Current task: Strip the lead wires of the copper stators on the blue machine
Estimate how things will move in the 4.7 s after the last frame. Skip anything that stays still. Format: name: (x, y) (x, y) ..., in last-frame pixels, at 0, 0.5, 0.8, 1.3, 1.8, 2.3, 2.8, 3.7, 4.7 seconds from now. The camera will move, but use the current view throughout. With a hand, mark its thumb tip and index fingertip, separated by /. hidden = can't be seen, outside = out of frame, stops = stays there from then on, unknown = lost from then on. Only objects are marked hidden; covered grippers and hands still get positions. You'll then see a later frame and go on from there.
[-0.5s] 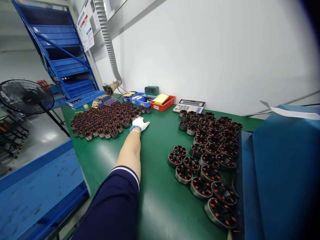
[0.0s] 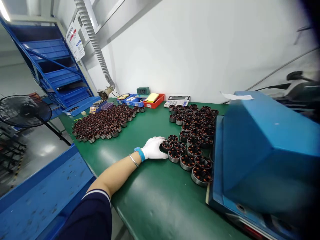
copper-wound stator: (166, 146) (162, 160) outside outside outside outside outside outside outside
left hand: (166, 157)/(168, 142) (177, 180)/(176, 158) unknown

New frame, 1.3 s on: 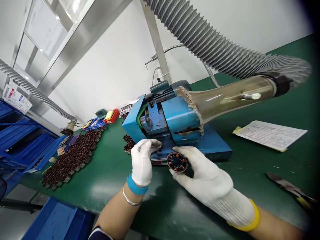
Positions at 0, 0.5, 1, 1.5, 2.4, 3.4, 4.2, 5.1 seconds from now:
copper-wound stator: (177, 162) (190, 148) (193, 141) (205, 139) (200, 153) (185, 154) (173, 151) (174, 154)
left hand: (159, 144)/(163, 145) (196, 154)/(187, 146) (197, 144)/(186, 143) (204, 145)/(190, 143) (202, 160)/(190, 142) (194, 179)/(184, 137) (181, 162)/(172, 142) (175, 164)/(172, 144)
right hand: (176, 165)/(172, 148) (184, 151)/(180, 142) (184, 144)/(188, 144) (191, 143)/(194, 141) (191, 153)/(187, 145) (186, 164)/(180, 136) (188, 158)/(188, 140) (188, 153)/(185, 148)

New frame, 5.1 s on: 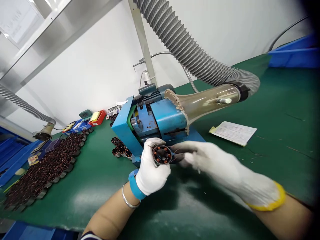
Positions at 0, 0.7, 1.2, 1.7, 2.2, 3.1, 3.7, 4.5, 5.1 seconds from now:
copper-wound stator: (162, 155) (171, 153) (172, 148) (176, 145) (177, 146) (174, 159) (173, 148) (175, 146) (139, 189)
left hand: (165, 164)/(163, 145) (178, 162)/(167, 143) (185, 151)/(171, 138) (186, 149)/(176, 137) (188, 148)/(174, 139) (185, 163)/(170, 149) (183, 150)/(168, 140) (186, 149)/(170, 140) (145, 196)/(138, 180)
right hand: (177, 153)/(173, 148) (176, 146)/(176, 140) (176, 142)/(171, 137) (181, 139)/(174, 135) (184, 138)/(177, 137) unknown

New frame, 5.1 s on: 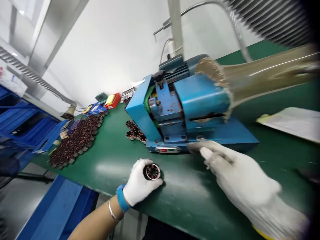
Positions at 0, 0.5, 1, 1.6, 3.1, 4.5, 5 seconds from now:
copper-wound stator: (152, 172) (92, 146) stops
copper-wound stator: (130, 135) (130, 135) (129, 150) (197, 146) (193, 147) (194, 144) (195, 135)
left hand: (157, 178)/(150, 163) (130, 147)/(117, 136) (137, 156)/(132, 145) (203, 157)/(197, 131) (210, 169)/(196, 135) (201, 151)/(192, 133) (199, 136)/(189, 122)
right hand: (199, 147)/(189, 148) (179, 158)/(175, 159) (176, 168)/(172, 168) (192, 150)/(190, 132) (190, 166)/(191, 134) (229, 121)/(222, 124) (196, 132)/(189, 119)

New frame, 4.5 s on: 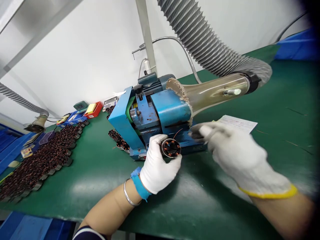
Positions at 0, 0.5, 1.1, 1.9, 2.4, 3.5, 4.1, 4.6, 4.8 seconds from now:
copper-wound stator: (171, 149) (171, 141) (177, 141) (171, 152) (171, 149) (164, 149) (171, 157) (170, 152) (171, 149)
left hand: (177, 155)/(168, 139) (174, 142)/(166, 130) (179, 142)/(172, 131) (183, 158)/(165, 141) (183, 165)/(170, 136) (168, 161)/(165, 141) (177, 159)/(170, 147) (174, 156)/(164, 138) (179, 155)/(166, 139)
right hand: (193, 128)/(189, 130) (171, 138)/(165, 127) (178, 138)/(172, 127) (171, 166)/(171, 138) (183, 151)/(169, 139) (180, 153)/(173, 145) (170, 154)/(162, 140) unknown

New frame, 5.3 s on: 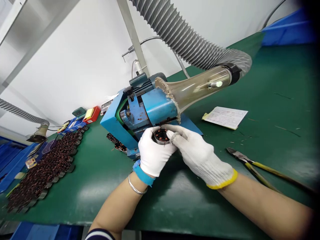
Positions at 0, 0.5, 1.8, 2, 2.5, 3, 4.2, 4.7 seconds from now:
copper-wound stator: (162, 137) (165, 133) (89, 174) (74, 169) stops
copper-wound stator: hidden hidden (113, 140) (113, 140) (109, 146) (101, 150) (169, 134) (164, 147)
left hand: (174, 137)/(162, 129) (174, 133)/(165, 128) (101, 175)/(83, 178) (110, 162)/(96, 159) (116, 145)/(107, 142) (111, 147)/(101, 142) (180, 137)/(170, 132) (179, 156)/(162, 139)

